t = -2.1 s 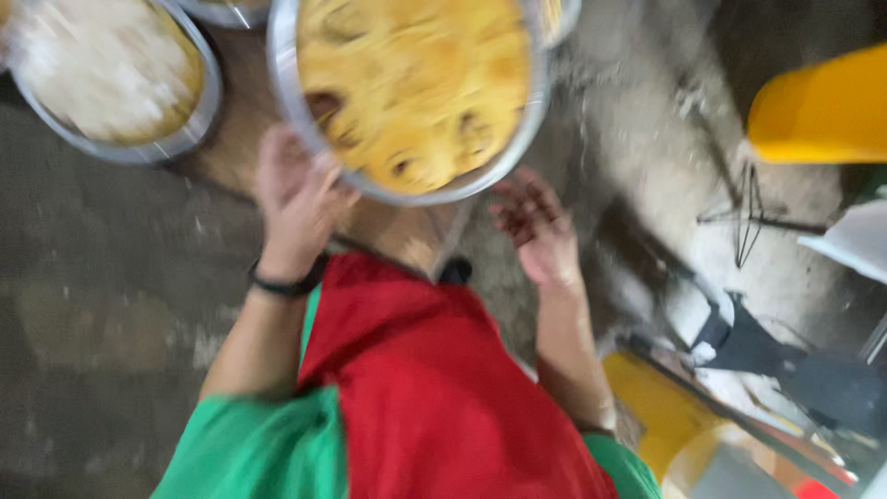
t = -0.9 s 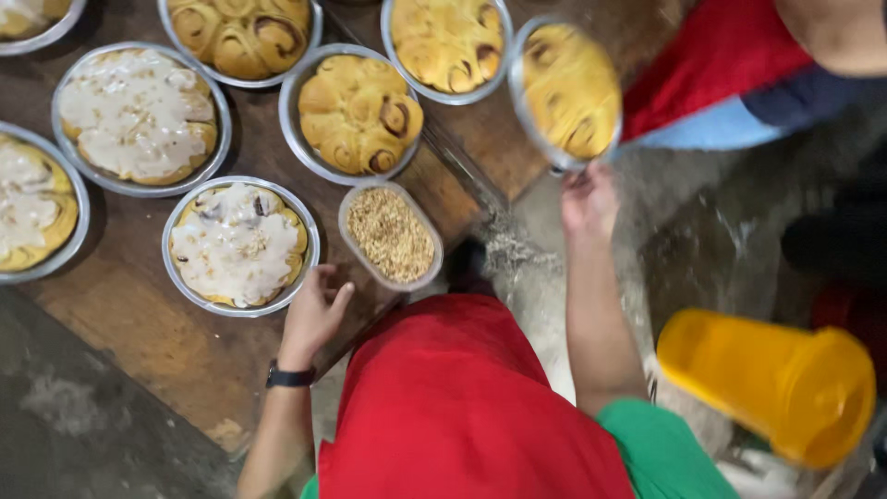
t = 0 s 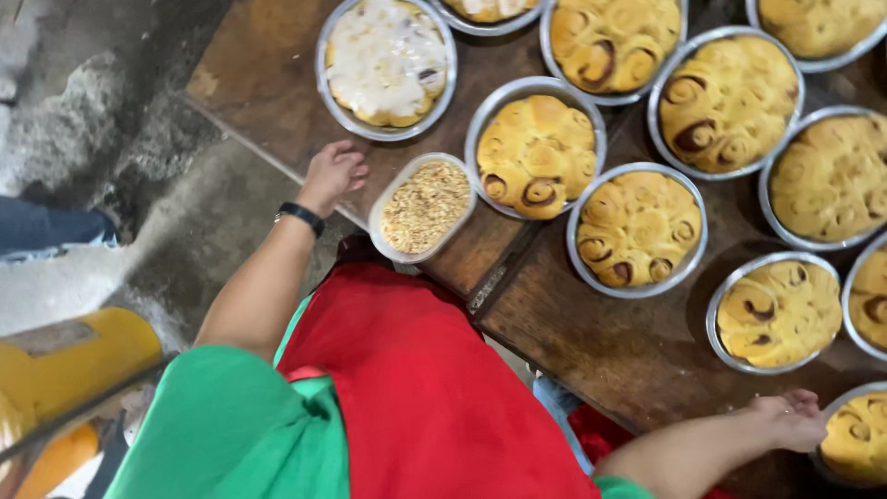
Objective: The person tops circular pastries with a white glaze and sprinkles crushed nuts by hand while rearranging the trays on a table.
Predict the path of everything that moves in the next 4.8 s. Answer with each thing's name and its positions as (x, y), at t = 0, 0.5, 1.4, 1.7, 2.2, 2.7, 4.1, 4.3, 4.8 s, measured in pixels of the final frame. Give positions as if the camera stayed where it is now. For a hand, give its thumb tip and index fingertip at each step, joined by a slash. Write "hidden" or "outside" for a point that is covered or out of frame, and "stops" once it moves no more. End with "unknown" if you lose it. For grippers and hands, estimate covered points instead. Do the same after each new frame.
small metal pan of unglazed rolls: (862, 437) (777, 410) hidden hidden hidden hidden hidden hidden hidden
large metal pan of glazed rolls: (387, 65) (367, 46) outside outside stops
deep metal pan of unglazed rolls: (535, 148) (535, 148) (535, 148) (535, 148) (535, 148) (540, 148) (517, 140) stops
left hand: (354, 159)/(353, 144) (352, 112)/(345, 106) (287, 22)/(281, 11) (288, 67)/(286, 54) (357, 151)/(364, 141) (483, 130)/(496, 103) (396, 195)/(415, 169) (399, 192)/(418, 166) (395, 173)/(408, 144)
right hand: (821, 373)/(823, 373) (583, 269)/(593, 260) (466, 237)/(477, 229) (432, 198)/(451, 185) (416, 205)/(428, 194) (554, 208)/(575, 220) (423, 190)/(442, 175) (410, 198)/(427, 187) (460, 214)/(451, 209)

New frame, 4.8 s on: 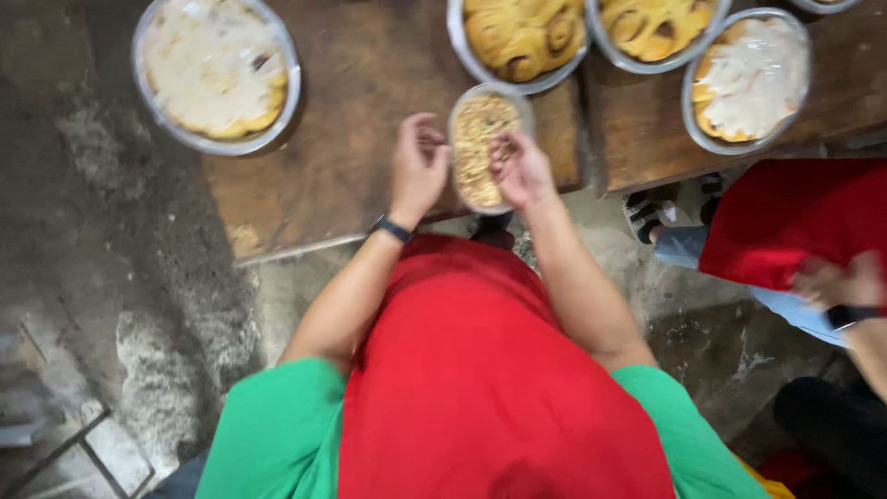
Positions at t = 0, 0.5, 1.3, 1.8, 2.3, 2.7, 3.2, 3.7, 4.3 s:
medium metal pan of glazed rolls: (747, 80) (747, 80) (640, 136) (413, 227) (344, 276) (333, 269) (326, 264) (336, 250) (353, 226)
left hand: (447, 151)/(436, 118) (656, 137)/(651, 117) (590, 173)/(577, 159) (412, 257)/(400, 243) (365, 298)/(348, 288) (358, 293)/(343, 284) (355, 285)/(341, 282) (362, 280)/(346, 275) (373, 258)/(359, 253)
right hand: (513, 131)/(502, 136) (712, 164)/(701, 166) (667, 142)/(655, 127) (456, 194)/(444, 186) (338, 219)/(322, 217) (323, 202)/(312, 206) (319, 188)/(297, 207) unknown

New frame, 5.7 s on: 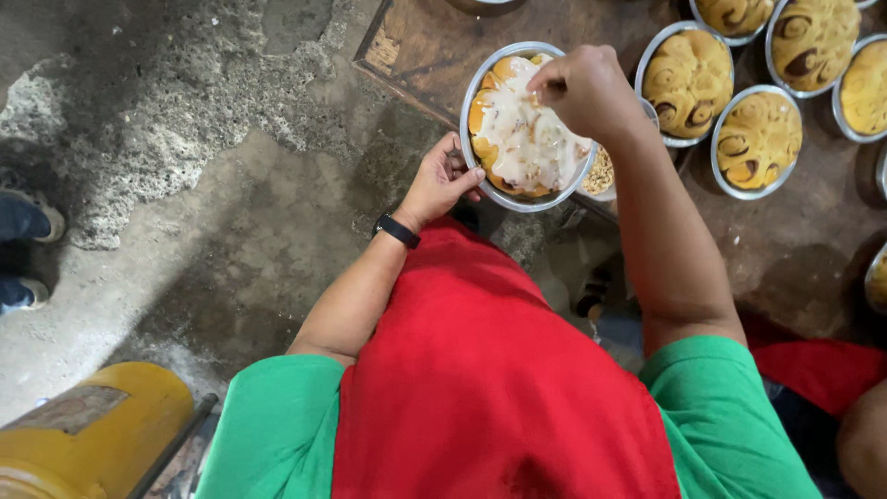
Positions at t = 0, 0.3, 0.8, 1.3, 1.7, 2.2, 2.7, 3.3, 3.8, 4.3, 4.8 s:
clear plastic tub of crushed nuts: (601, 169) (601, 169) (601, 169) (601, 169) (601, 169) (601, 169) (601, 169) (601, 169) (608, 154) stops
shallow metal pan of unglazed rolls: (757, 141) (757, 141) (757, 141) (757, 141) (757, 141) (757, 141) (757, 141) (757, 141) (757, 141) (757, 141) (768, 172)
medium metal pan of glazed rolls: (529, 126) (523, 131) (545, 116) (605, 123) (600, 110) (542, 85) (520, 75) (525, 78) (570, 36) (574, 27) (574, 27)
left hand: (481, 172)/(474, 155) (475, 172)/(467, 155) (494, 160)/(484, 145) (546, 164)/(537, 148) (547, 157)/(535, 145) (495, 134)/(483, 121) (468, 107)/(464, 92) (469, 108)/(466, 93) (526, 77)/(519, 68) (511, 95)/(495, 59) (486, 134)/(476, 71)
right hand: (550, 82)/(541, 77) (571, 123)/(564, 116) (602, 127)/(595, 117) (650, 95)/(635, 85) (692, 80)/(673, 79) (614, 143)/(614, 139) (627, 132)/(629, 126) (593, 67)/(601, 43) (615, 175)/(630, 161) (669, 201)/(669, 199) (710, 222)/(709, 219)

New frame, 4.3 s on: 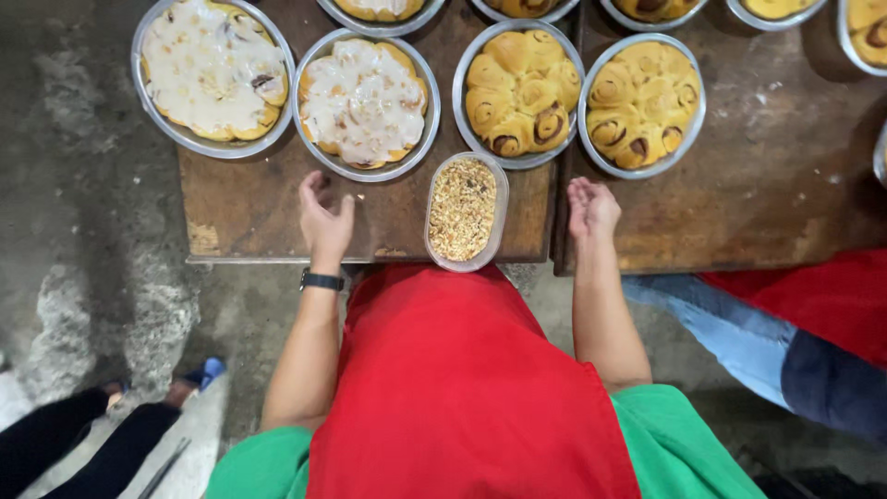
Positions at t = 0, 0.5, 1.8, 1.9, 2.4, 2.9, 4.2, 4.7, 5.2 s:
deep metal pan of unglazed rolls: (520, 93) (520, 93) (612, 112) (629, 108) stops
shallow metal pan of unglazed rolls: (642, 105) (682, 119) (740, 104) stops
left hand: (348, 196)/(316, 171) (354, 232)/(308, 187) (358, 232)/(312, 188) (357, 232)/(312, 188) (356, 232)/(311, 188) (356, 232)/(312, 187) (365, 218)/(343, 189) (374, 199)/(367, 197) (323, 193)/(322, 187)
right hand: (593, 183)/(596, 176) (654, 180)/(653, 175) (650, 163)/(651, 156) (666, 166)/(671, 158) (539, 43)/(536, 38) (604, 8)/(599, 4) (468, 227)/(460, 203) (476, 226)/(478, 218) (492, 212)/(492, 203)

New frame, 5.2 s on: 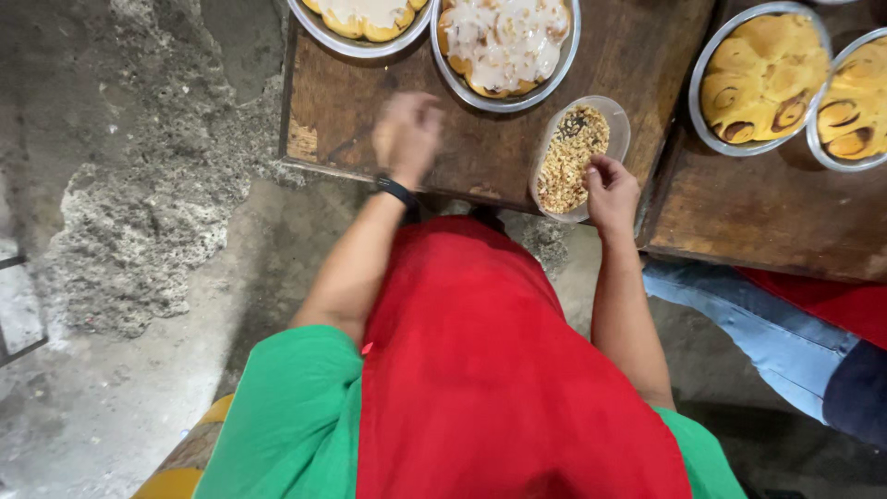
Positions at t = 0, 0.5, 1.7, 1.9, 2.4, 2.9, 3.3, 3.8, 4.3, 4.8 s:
left hand: (439, 110)/(439, 104) (387, 67)/(381, 62) (319, 108)/(314, 108) (230, 204)/(202, 195) (325, 199)/(327, 209) (457, 188)/(458, 173) (540, 193)/(543, 160) (538, 192)/(539, 158) (534, 189)/(538, 157) (503, 179)/(506, 152)
right hand: (592, 166)/(591, 158) (602, 147)/(604, 127) (582, 150)/(568, 122) (570, 181)/(558, 154) (553, 177)/(562, 141) (569, 158)/(570, 134) (573, 157)/(583, 128) (558, 157)/(567, 141) (566, 148)/(568, 140) (575, 147)/(578, 141)

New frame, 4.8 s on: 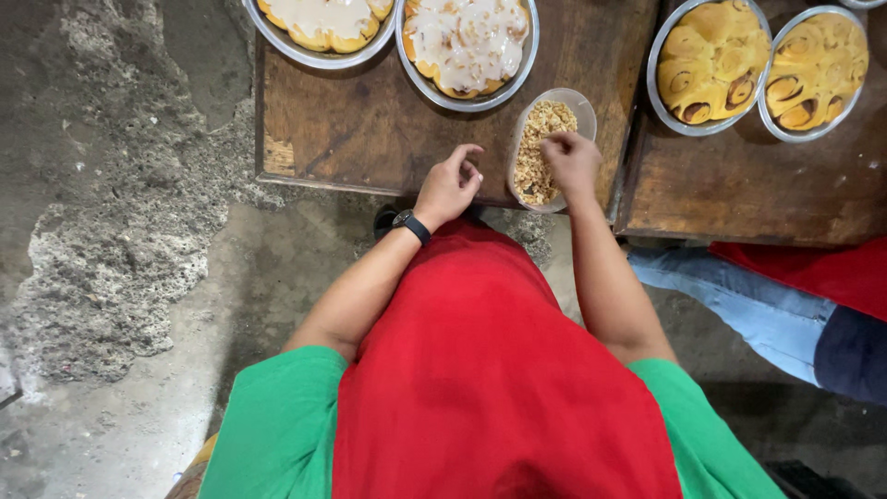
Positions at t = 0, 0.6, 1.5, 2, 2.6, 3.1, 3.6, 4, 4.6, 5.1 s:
small metal pan of glazed rolls: hidden hidden hidden hidden outside outside (695, 191) (730, 205) (654, 233) (562, 235)
left hand: (480, 177)/(481, 150) (454, 177)/(456, 151) (451, 196)/(450, 161) (449, 204)/(452, 158) (448, 202)/(453, 157) (509, 214)/(514, 197) (593, 206)/(593, 190) (617, 217)/(609, 205) (585, 247)/(573, 229) (513, 247)/(499, 236)
right hand: (546, 141)/(549, 135) (562, 137)/(558, 129) (566, 221)/(566, 212) (554, 244)/(555, 237) (548, 230)/(549, 222) (583, 255)/(582, 246) (666, 264)/(666, 257) (725, 215)/(722, 206) (655, 235)/(645, 224) (580, 245)/(571, 230)

